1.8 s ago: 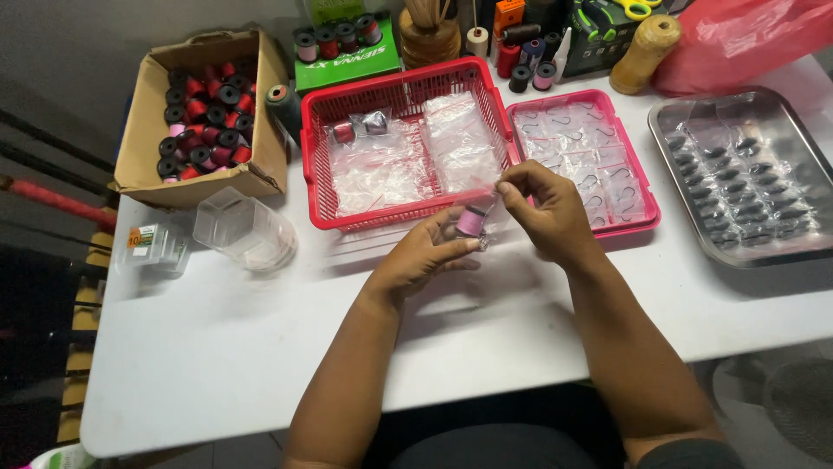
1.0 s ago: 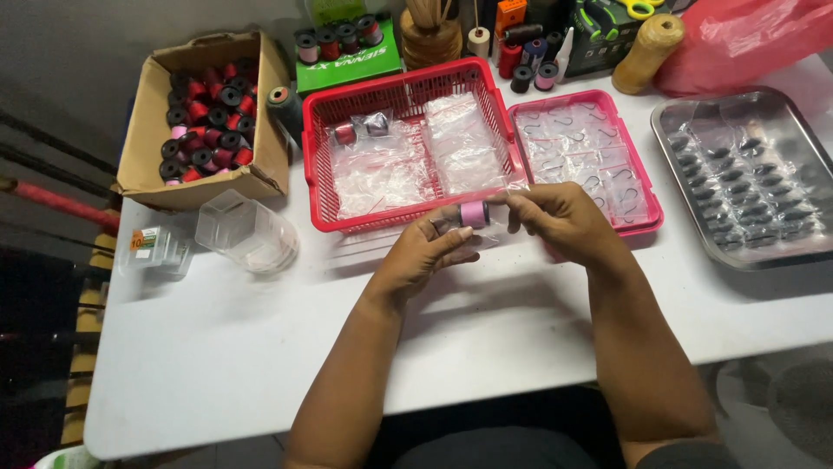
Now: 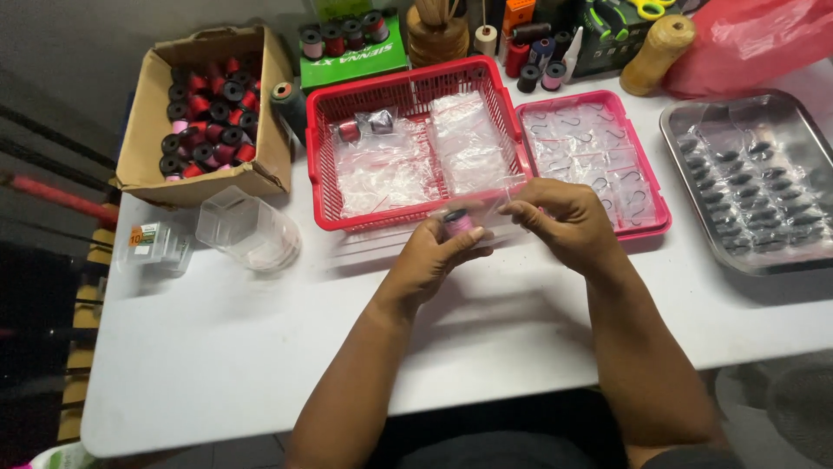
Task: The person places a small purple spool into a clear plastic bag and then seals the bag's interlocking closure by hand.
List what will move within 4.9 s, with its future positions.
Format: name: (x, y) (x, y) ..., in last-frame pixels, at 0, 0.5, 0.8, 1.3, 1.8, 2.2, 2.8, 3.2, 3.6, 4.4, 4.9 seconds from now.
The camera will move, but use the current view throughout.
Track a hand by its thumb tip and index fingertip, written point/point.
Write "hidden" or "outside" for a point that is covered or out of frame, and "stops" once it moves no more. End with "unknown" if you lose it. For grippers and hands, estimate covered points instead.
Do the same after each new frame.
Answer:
small purple thread spool: (459, 224) (478, 228) (469, 218) (476, 215) (476, 223) (472, 222) (470, 220) (468, 217) (465, 222) (466, 220) (472, 219)
small clear zip bag: (479, 216) (499, 210) (471, 198) (474, 199) (475, 211) (471, 212) (469, 212) (463, 211) (466, 210) stops
left hand: (482, 232)/(480, 205) (480, 225)/(477, 205) (474, 219)/(462, 203) (460, 212)/(454, 207) (453, 208)/(457, 207) (449, 202)/(453, 204) (447, 207)/(452, 206) (440, 206)/(446, 205) (444, 206)/(445, 195) (451, 207)/(459, 213) (457, 211)/(464, 215)
right hand: (506, 203)/(508, 221) (582, 166)/(583, 125) (481, 215)/(482, 187) (492, 197)/(489, 187) (500, 191)/(495, 192) (483, 209)/(482, 203) (489, 203)/(485, 201) (487, 209)/(483, 204) (481, 217)/(475, 208) (493, 194)/(481, 200) (498, 194)/(492, 198)

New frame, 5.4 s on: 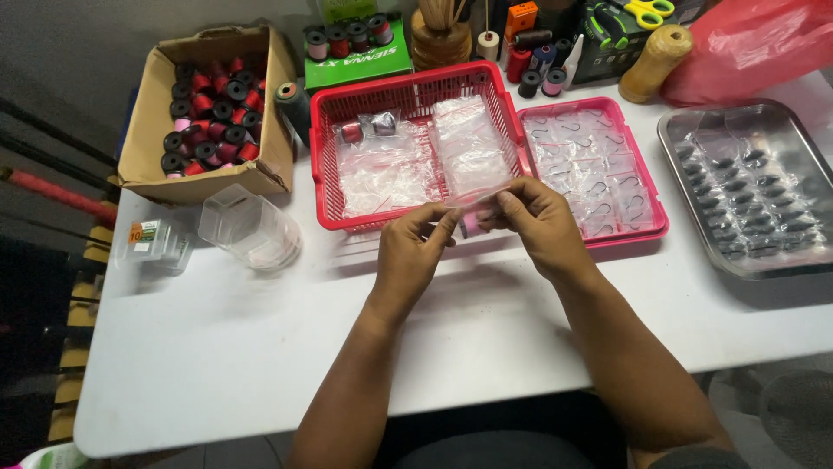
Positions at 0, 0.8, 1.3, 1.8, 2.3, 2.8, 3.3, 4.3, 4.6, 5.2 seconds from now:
small purple thread spool: (474, 223) (468, 220) (462, 224) (463, 221) (460, 223) (462, 221) (470, 225) (476, 240) stops
left hand: (460, 213)/(461, 215) (454, 204)/(461, 207) (451, 203)/(460, 203) (453, 203)/(462, 203) (453, 203)/(461, 207) (453, 203)/(461, 208) (469, 215)/(471, 209) (477, 219)/(474, 214) stops
right hand: (500, 193)/(491, 194) (502, 193)/(493, 195) (499, 193)/(489, 195) (493, 199)/(486, 199) (499, 197)/(492, 198) (495, 195)/(485, 196) (484, 213)/(481, 202) (479, 218)/(479, 211) stops

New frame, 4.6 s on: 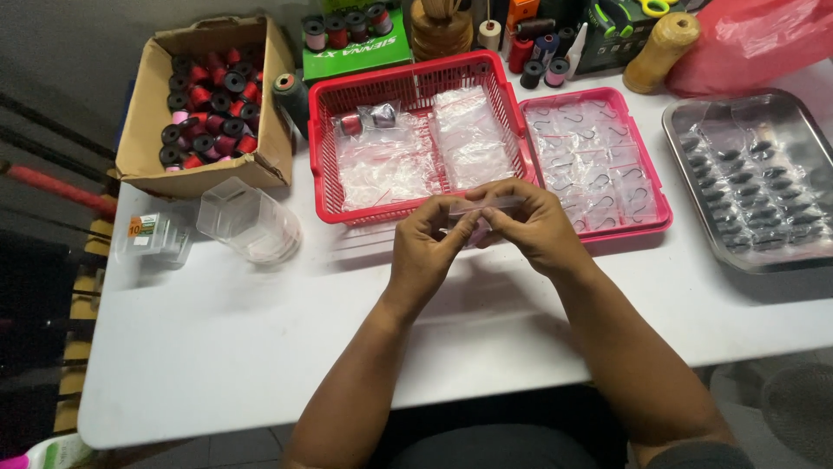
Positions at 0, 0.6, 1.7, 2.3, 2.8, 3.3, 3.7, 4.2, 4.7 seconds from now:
small clear zip bag: (479, 216) (477, 216) (468, 219) (467, 220) (467, 220) (465, 221) (463, 223) (468, 230) (474, 226)

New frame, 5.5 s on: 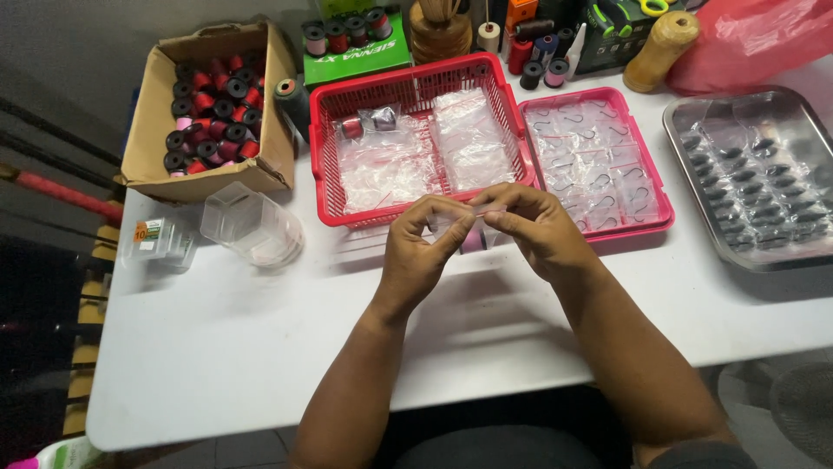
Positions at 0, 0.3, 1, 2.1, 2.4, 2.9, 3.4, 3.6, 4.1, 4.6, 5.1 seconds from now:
small purple thread spool: (472, 241) (469, 242) (468, 241) (481, 226) (470, 220) (490, 228) (489, 233) stops
small clear zip bag: (471, 231) (471, 230) (469, 230) (479, 209) (466, 190) (486, 212) (486, 219) (486, 221) stops
left hand: (476, 218)/(473, 217) (470, 217)/(468, 216) (470, 220)/(466, 217) (458, 207)/(447, 209) (494, 238)/(469, 179) (466, 208)/(482, 202) (474, 212)/(478, 203) (481, 218)/(483, 210) stops
right hand: (487, 218)/(488, 215) (489, 215)/(487, 215) (492, 215)/(486, 216) (518, 185)/(504, 177) (477, 223)/(465, 198) (485, 212)/(501, 172) (479, 221)/(484, 206) (479, 219)/(485, 209) (478, 220)/(484, 212) (482, 217)/(488, 212) (483, 215)/(485, 213)

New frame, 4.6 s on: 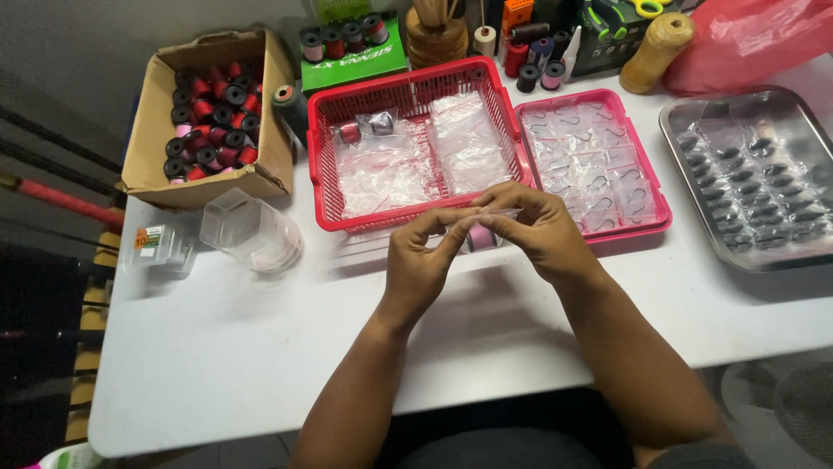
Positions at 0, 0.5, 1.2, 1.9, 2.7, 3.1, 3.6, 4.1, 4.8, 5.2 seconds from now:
left hand: (476, 220)/(481, 216) (476, 220)/(478, 214) (476, 221)/(477, 222) (474, 221)/(473, 225) (474, 220)/(475, 217) (467, 218)/(469, 219) (480, 222)/(481, 223) (471, 219)/(471, 218) stops
right hand: (478, 221)/(483, 215) (479, 219)/(480, 217) (481, 221)/(479, 215) (484, 222)/(479, 217) (484, 211)/(480, 202) (489, 210)/(490, 208) (492, 211)/(492, 205) (499, 205)/(498, 202) (496, 210)/(495, 209) (506, 202)/(498, 205)

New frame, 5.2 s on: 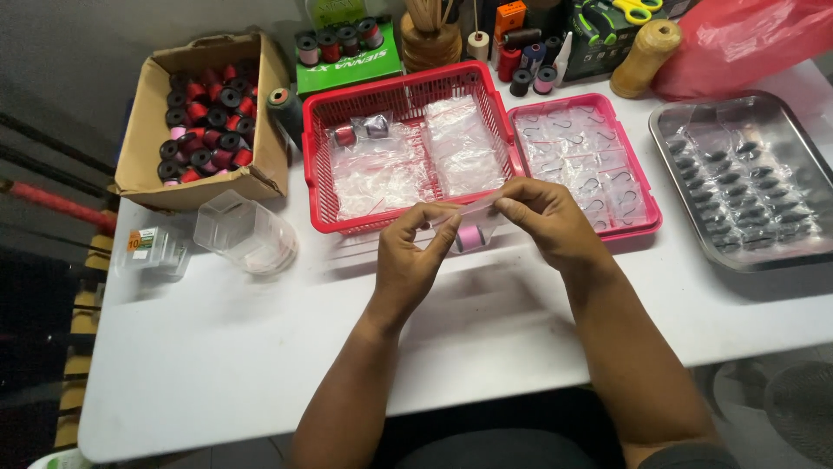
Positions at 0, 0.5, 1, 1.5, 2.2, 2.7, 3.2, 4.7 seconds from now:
left hand: (458, 219)/(460, 220) (475, 225)/(473, 224) (475, 227)/(467, 214) (469, 221)/(466, 219) (470, 224)/(465, 222) (457, 218)/(467, 210) (456, 217)/(452, 210) (488, 240)/(489, 232)
right hand: (499, 203)/(491, 206) (483, 222)/(478, 214) (477, 226)/(472, 219) (472, 225)/(466, 216) (475, 222)/(465, 214) (488, 215)/(478, 207) (489, 214)/(479, 207) (503, 208)/(498, 174)

